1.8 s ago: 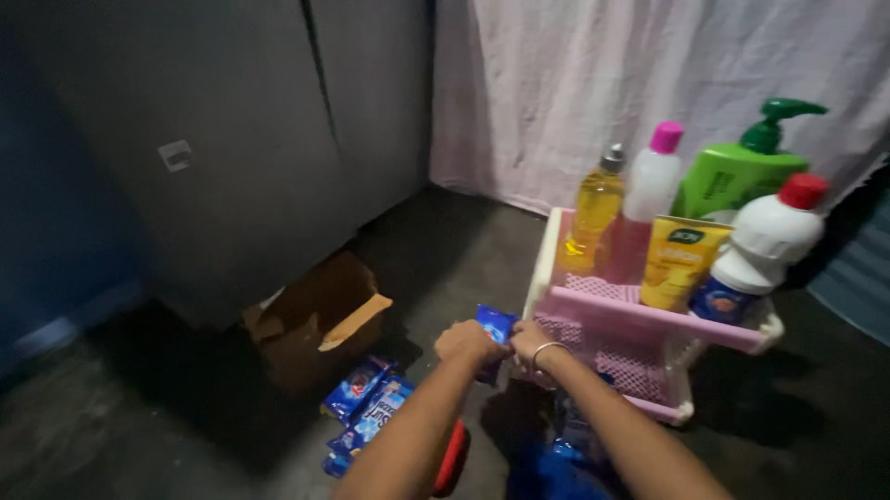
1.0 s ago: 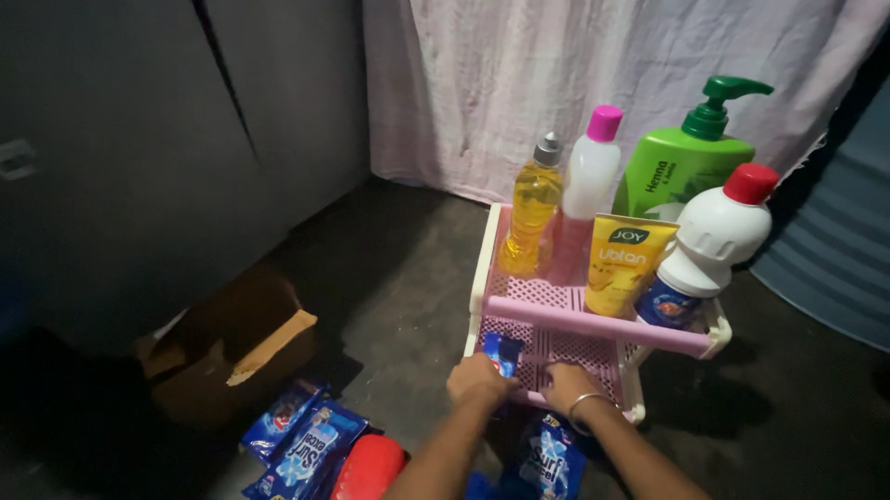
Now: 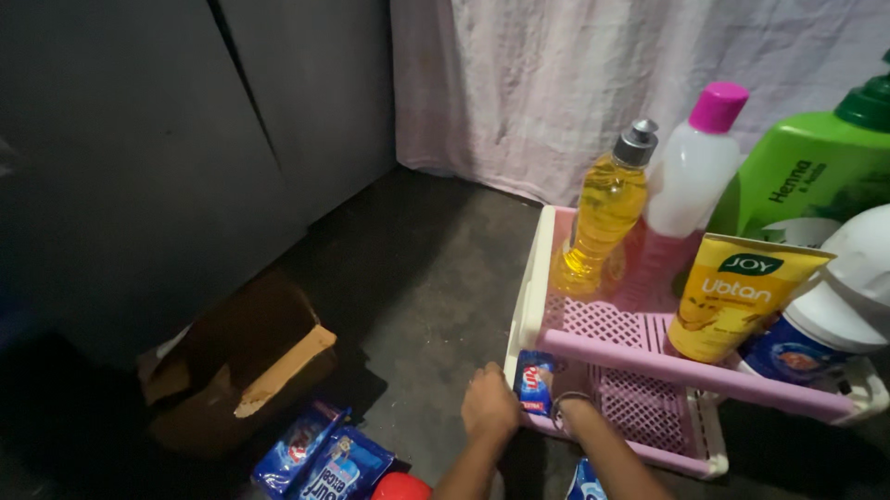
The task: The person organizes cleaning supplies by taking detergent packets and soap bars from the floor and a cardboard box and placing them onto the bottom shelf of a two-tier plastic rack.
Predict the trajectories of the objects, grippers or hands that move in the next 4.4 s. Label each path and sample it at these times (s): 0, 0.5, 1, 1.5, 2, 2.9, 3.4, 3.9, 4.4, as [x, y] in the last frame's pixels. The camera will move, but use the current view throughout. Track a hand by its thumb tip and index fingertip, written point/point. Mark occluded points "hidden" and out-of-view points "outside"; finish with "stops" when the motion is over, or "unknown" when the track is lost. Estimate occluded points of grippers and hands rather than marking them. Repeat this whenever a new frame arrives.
blue Rin soap bar: [299, 449] [299, 449] [299, 449] [299, 449] [322, 424] [404, 405] [529, 399] [551, 380] [534, 374]
left hand: [499, 384]/[497, 378] [523, 416]/[505, 399] [508, 422]/[498, 408] [367, 437]/[360, 421] [310, 463]/[304, 446] [422, 440]/[381, 429] [553, 438]/[509, 425] [530, 423]/[524, 403] [512, 402]/[510, 390]
right hand: [538, 367]/[562, 352] [553, 394]/[550, 389] [505, 389]/[504, 387] [415, 437]/[418, 419] [380, 442]/[381, 433] [426, 396]/[424, 404] [524, 422]/[526, 415] [571, 388]/[570, 371] [545, 378]/[566, 362]

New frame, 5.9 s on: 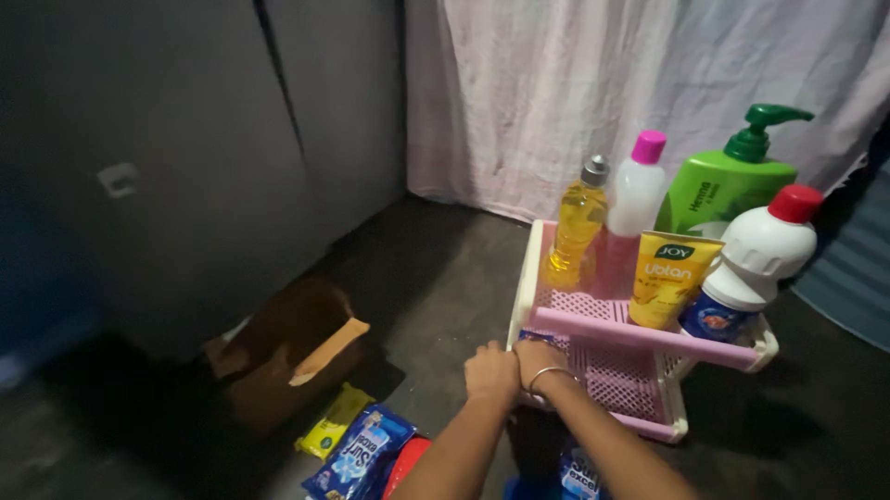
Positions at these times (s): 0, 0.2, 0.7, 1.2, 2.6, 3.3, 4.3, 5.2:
yellow Ghadi soap bar: [335, 421] [335, 421] [335, 421] [335, 416] [444, 361] [568, 370] hidden [504, 460]
left hand: [508, 363]/[505, 361] [491, 366]/[490, 363] [385, 380]/[385, 376] [346, 408]/[344, 406] [472, 353]/[432, 362] [549, 381]/[538, 371] [528, 388]/[528, 377] [496, 438]/[487, 421]
right hand: [515, 357]/[517, 358] [500, 360]/[502, 359] [423, 391]/[424, 383] [396, 404]/[397, 399] [468, 375]/[460, 368] [571, 369]/[571, 370] [560, 348]/[569, 340] [518, 440]/[509, 432]

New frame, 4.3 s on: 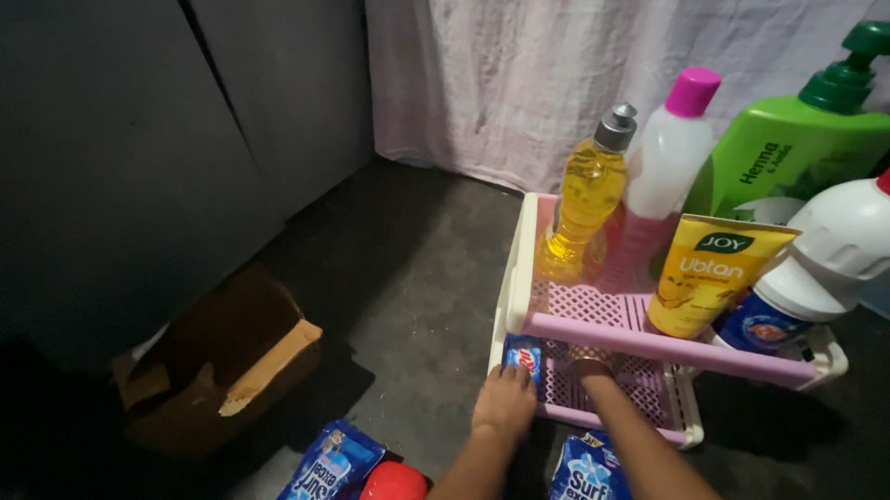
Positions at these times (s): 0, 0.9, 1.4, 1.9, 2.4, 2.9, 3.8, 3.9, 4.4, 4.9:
blue Rin soap bar: [523, 360] [523, 360] [528, 366] [524, 363] [529, 351] [527, 349] [529, 342] stops
yellow Ghadi soap bar: hidden [499, 491] [490, 493] [490, 493] [490, 493] [490, 493] [480, 479] [476, 486] [508, 422] [538, 363]
left hand: [525, 397]/[525, 382] [489, 467]/[478, 443] [476, 446]/[473, 425] [501, 414]/[500, 395] [506, 401]/[503, 392] [493, 399]/[490, 387] outside/[463, 489] outside/[460, 489] [486, 487]/[466, 448] [498, 420]/[496, 383]
right hand: [560, 339]/[570, 329] [515, 457]/[503, 447] [536, 385]/[545, 379] [515, 383]/[548, 373] [521, 362]/[543, 357] [539, 354]/[537, 349] [493, 494]/[483, 466] outside/[478, 466] outside/[483, 437] [556, 398]/[560, 369]

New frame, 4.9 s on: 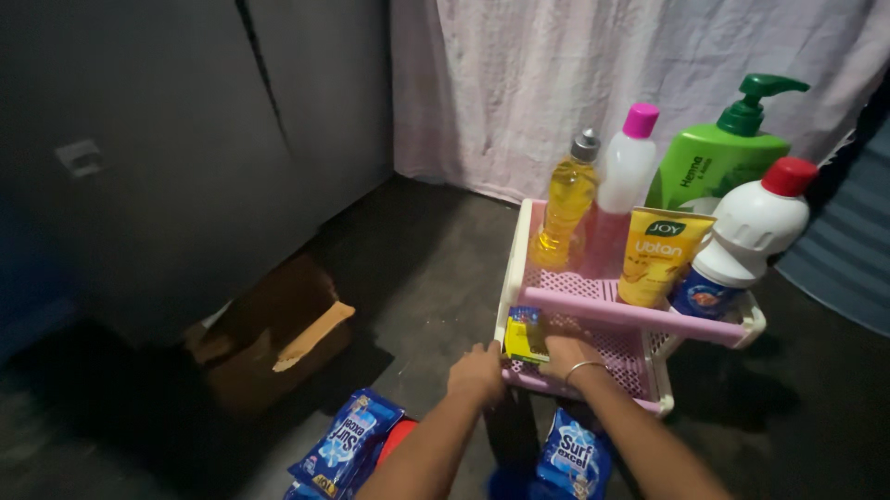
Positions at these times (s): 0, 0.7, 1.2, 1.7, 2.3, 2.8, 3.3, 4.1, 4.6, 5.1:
yellow Ghadi soap bar: [530, 343] [533, 359] [529, 356] [514, 353] [537, 361] [537, 361] [537, 361] [537, 361] hidden hidden
blue Surf Excel detergent packet: [346, 444] [346, 444] [346, 444] [346, 444] [346, 444] [371, 431] [370, 435] [424, 381] [483, 348] [556, 354]
left hand: [496, 379]/[495, 352] [484, 374]/[477, 358] [489, 373]/[487, 360] [505, 369]/[500, 357] [401, 390]/[399, 383] [357, 433]/[350, 423] [371, 452]/[344, 425] [423, 384]/[418, 375] [491, 344]/[471, 334] [546, 356]/[534, 355]
right hand: [544, 368]/[548, 346] [541, 357]/[536, 343] [532, 355]/[537, 329] [516, 351]/[514, 342] [434, 396]/[435, 385] [397, 417]/[398, 398] [403, 411]/[403, 400] [448, 334]/[450, 334] [489, 344]/[487, 340] [559, 364]/[560, 360]

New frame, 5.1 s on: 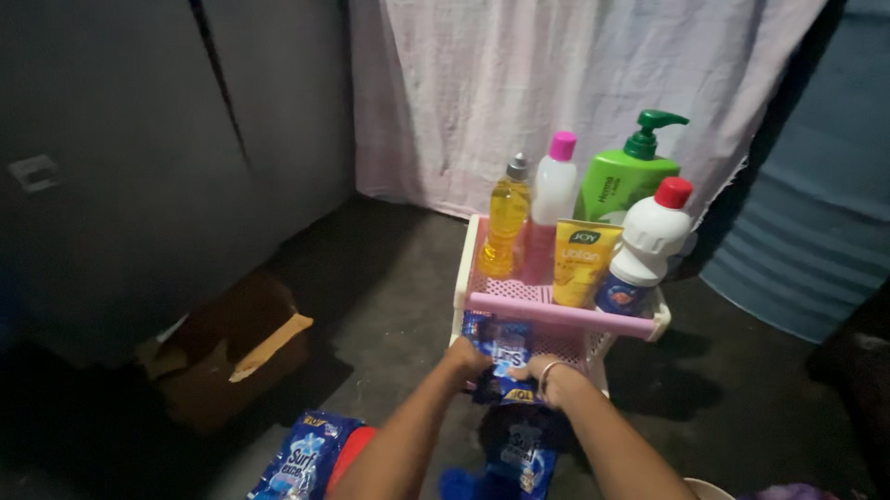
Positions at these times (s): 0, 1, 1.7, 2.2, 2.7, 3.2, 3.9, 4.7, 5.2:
yellow Ghadi soap bar: hidden [501, 362] [487, 334] [439, 373] [422, 382] stops
blue Surf Excel detergent packet: [506, 361] [547, 366] [542, 359] [517, 360] [505, 362] [506, 360] [506, 345] stops
left hand: [495, 362]/[485, 362] [492, 352]/[493, 344] [473, 347]/[465, 340] [430, 363]/[425, 370] [414, 375]/[410, 381] [421, 378]/[415, 380] [438, 353]/[432, 350] [371, 383]/[351, 375] [294, 427]/[297, 419]
right hand: [508, 370]/[510, 367] [561, 348]/[572, 338] [555, 348]/[562, 345] [527, 356]/[536, 347] [506, 366]/[511, 346] [509, 373]/[501, 345] [491, 356]/[494, 350] [375, 393]/[373, 389] [360, 427]/[356, 417]

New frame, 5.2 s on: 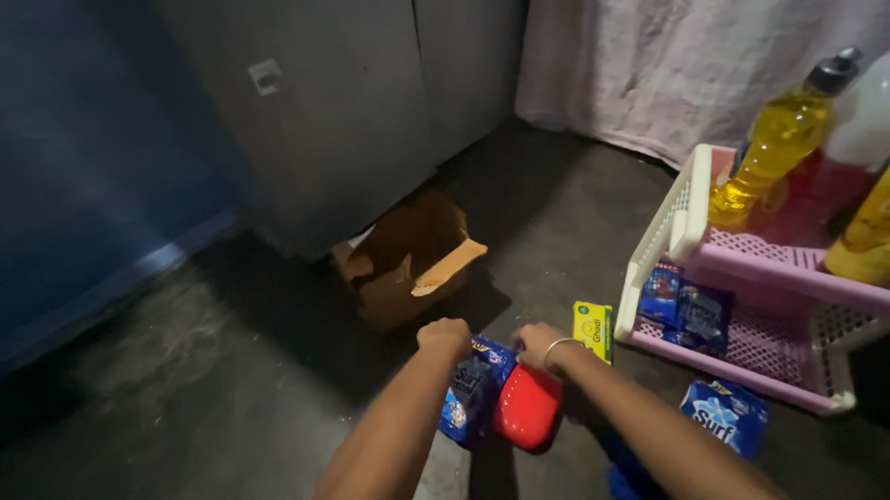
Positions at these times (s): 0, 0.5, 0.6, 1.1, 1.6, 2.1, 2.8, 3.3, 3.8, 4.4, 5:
blue Surf Excel detergent packet: [471, 390] [475, 394] [475, 393] [482, 359] [586, 320] [675, 315] [697, 322] [701, 320] [704, 320] [728, 304] [722, 321]
left hand: [459, 347]/[459, 339] [468, 352]/[467, 345] [467, 352]/[466, 344] [476, 315]/[460, 300] [578, 295]/[567, 291] [649, 298]/[639, 294] [662, 341]/[668, 314] [679, 354]/[683, 320] [677, 349]/[679, 329] [658, 337]/[653, 319] [514, 319]/[514, 315]
right hand: [521, 361]/[516, 349] [511, 360]/[514, 353] [511, 355]/[514, 354] [513, 325]/[508, 322] [633, 270]/[631, 275] [676, 330]/[676, 331] [711, 330]/[721, 317] [702, 332]/[714, 303] [696, 325]/[705, 300] [681, 320]/[684, 315] [558, 329]/[559, 318]

